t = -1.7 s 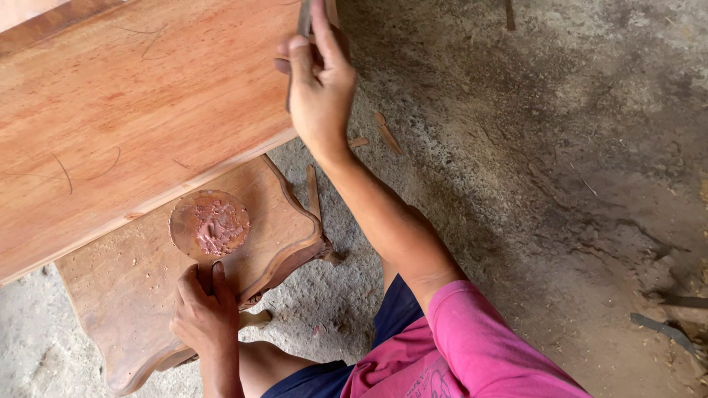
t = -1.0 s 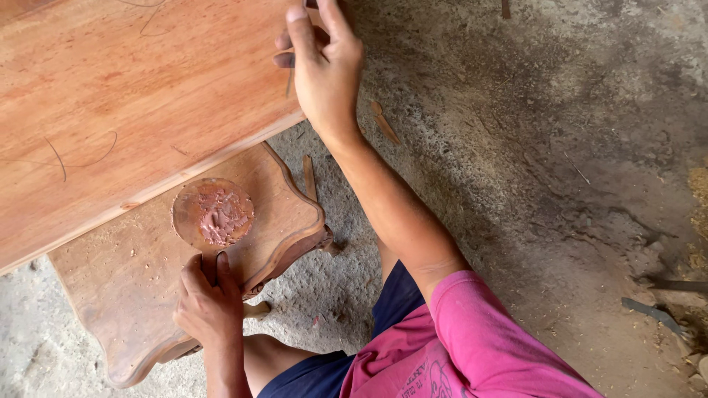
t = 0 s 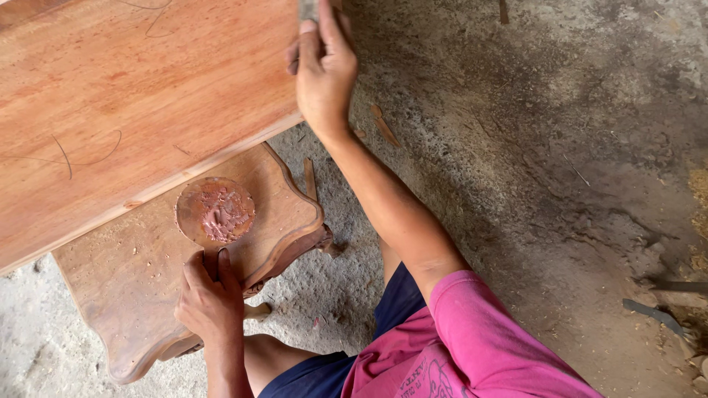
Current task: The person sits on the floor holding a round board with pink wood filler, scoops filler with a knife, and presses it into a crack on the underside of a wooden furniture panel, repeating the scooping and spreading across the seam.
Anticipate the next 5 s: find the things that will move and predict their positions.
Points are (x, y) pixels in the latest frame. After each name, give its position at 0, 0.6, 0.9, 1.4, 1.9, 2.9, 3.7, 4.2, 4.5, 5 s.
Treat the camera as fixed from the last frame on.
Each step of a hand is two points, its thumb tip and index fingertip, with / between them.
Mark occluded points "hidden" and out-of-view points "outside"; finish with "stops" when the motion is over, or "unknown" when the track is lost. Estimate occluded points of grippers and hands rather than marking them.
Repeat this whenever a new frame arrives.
dark-handled knife: (309, 13) (316, 10) (307, 14) (274, 18) (309, 8) (316, 3) (308, 11) (320, 9) (294, 19) (301, 14)
right hand: (306, 32)/outside (312, 24)/outside (302, 24)/outside (262, 21)/outside (293, 19)/outside (303, 16)/outside (308, 23)/outside (310, 21)/outside (296, 38)/(298, 1) (293, 24)/outside

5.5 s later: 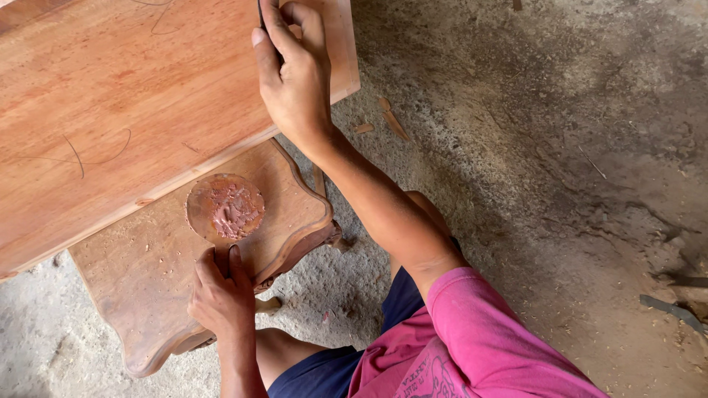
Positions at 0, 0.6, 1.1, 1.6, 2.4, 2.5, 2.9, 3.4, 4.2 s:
round wooden board with pink filler: (226, 209) (225, 208) (223, 210) (223, 211) (199, 225) (196, 226) (274, 192) (284, 191) (285, 188)
dark-handled knife: (262, 20) (276, 22) (297, 7) (289, 70) (359, 192) (355, 192) (374, 141) (373, 45) (379, 26)
left hand: (235, 250)/(213, 251) (235, 249)/(212, 250) (234, 250)/(212, 251) (233, 250)/(210, 251) (213, 270)/(197, 281) (211, 268)/(197, 279) (272, 234)/(251, 232) (286, 228)/(265, 231) (289, 227)/(269, 231)
right hand: (258, 36)/outside (273, 39)/(275, 2) (304, 30)/outside (311, 81)/(302, 63) (357, 195)/(355, 195) (354, 195)/(353, 195) (375, 146)/(374, 135) (375, 57)/(372, 38) (379, 46)/(373, 32)

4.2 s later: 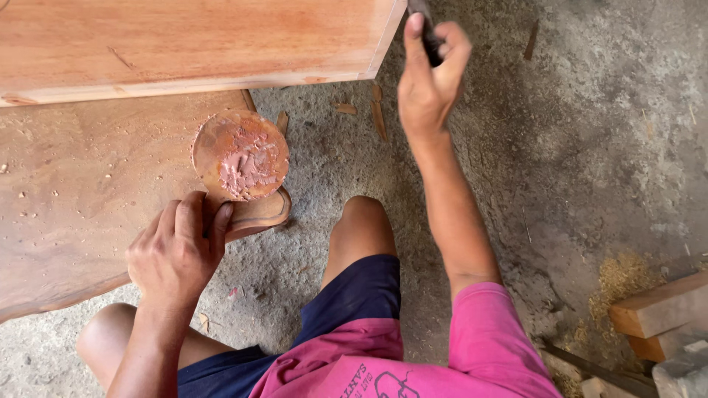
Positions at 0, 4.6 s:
right hand: (410, 38)/(413, 18) (466, 20)/(433, 15)

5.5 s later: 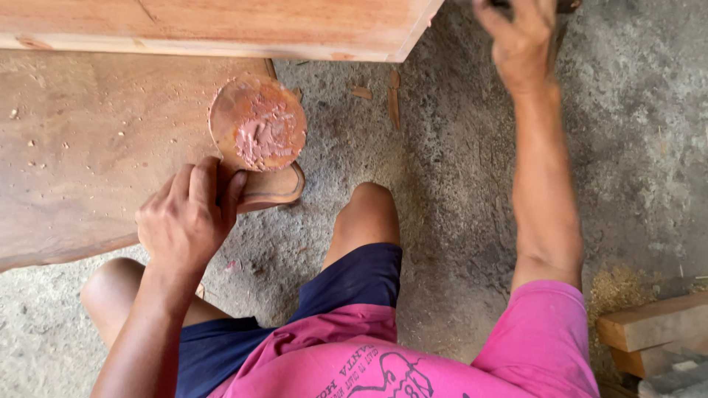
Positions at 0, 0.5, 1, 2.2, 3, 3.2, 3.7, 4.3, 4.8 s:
round wooden board with pink filler: (258, 124) (255, 125) (254, 124) (259, 121) (266, 120) (267, 118) (275, 122) (173, 138) (181, 146)
dark-handled knife: (494, 4) (440, 9) (534, 1) (480, 24) (318, 160) (311, 165) (353, 123) outside outside
left hand: (241, 175)/(215, 168) (239, 173)/(212, 167) (238, 170)/(211, 164) (246, 171)/(217, 171) (254, 170)/(227, 169) (256, 170)/(231, 171) (263, 166)/(239, 164) (159, 185)/(134, 177) (166, 195)/(142, 189)
right hand: (494, 7)/(479, 2) (443, 16)/(450, 9) outside (486, 31)/(475, 27) (328, 169)/(318, 145) (321, 174)/(310, 150) (359, 134)/(363, 117) outside outside

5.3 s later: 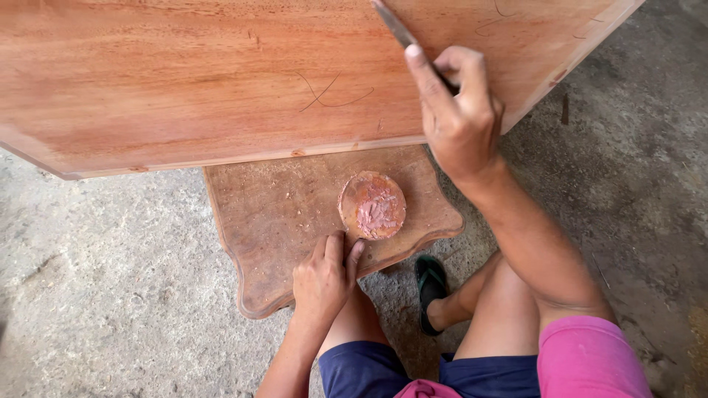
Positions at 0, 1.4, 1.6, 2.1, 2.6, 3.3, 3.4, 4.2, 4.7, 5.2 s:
round wooden board with pink filler: (372, 206) (368, 208) (367, 208) (368, 206) (367, 207) (366, 206) (366, 206) (365, 207) (365, 206) (310, 206)
dark-handled knife: (409, 42) (395, 44) (417, 42) (485, 47) (460, 31) (488, 48) (506, 49) (475, 53) (516, 50) (434, 77)
left hand: (360, 244)/(341, 237) (358, 243)/(339, 238) (357, 245)/(338, 239) (357, 243)/(338, 236) (356, 243)/(337, 237) (355, 243)/(336, 237) (355, 243)/(337, 238) (355, 243)/(336, 238) (354, 242)/(337, 238) (302, 246)/(285, 245)
right hand: (419, 66)/(406, 43) (405, 76)/(399, 46) (423, 68)/(409, 33) (473, 68)/(469, 45) (472, 36)/(473, 39) (478, 50)/(463, 31) (484, 49)/(476, 36) (473, 55)/(454, 29) (519, 74)/(515, 52) (427, 86)/(435, 62)

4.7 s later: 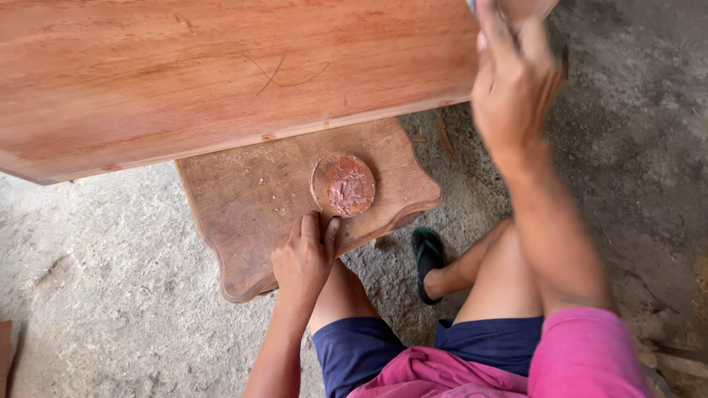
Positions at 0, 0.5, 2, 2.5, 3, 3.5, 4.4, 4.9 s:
round wooden board with pink filler: (343, 185) (288, 190) (283, 185) (292, 194) (277, 203) (286, 203) (296, 186) (306, 187)
dark-handled knife: (476, 6) (398, 44) (368, 8) (528, 230) (522, 227) (496, 179) (339, 184) (371, 152)
left hand: (335, 221)/(318, 218) (283, 230)/(267, 230) (286, 225)/(270, 227) (290, 238)/(272, 232) (280, 247)/(257, 244) (281, 247)/(256, 246) (297, 233)/(274, 226) (305, 233)/(283, 227)
right hand: (482, 32)/(475, 7) (391, 54)/(397, 27) (358, 24)/(355, 1) (520, 242)/(531, 223) (507, 237)/(523, 224) (486, 192)/(492, 179) (362, 181)/(337, 179) (379, 155)/(377, 145)

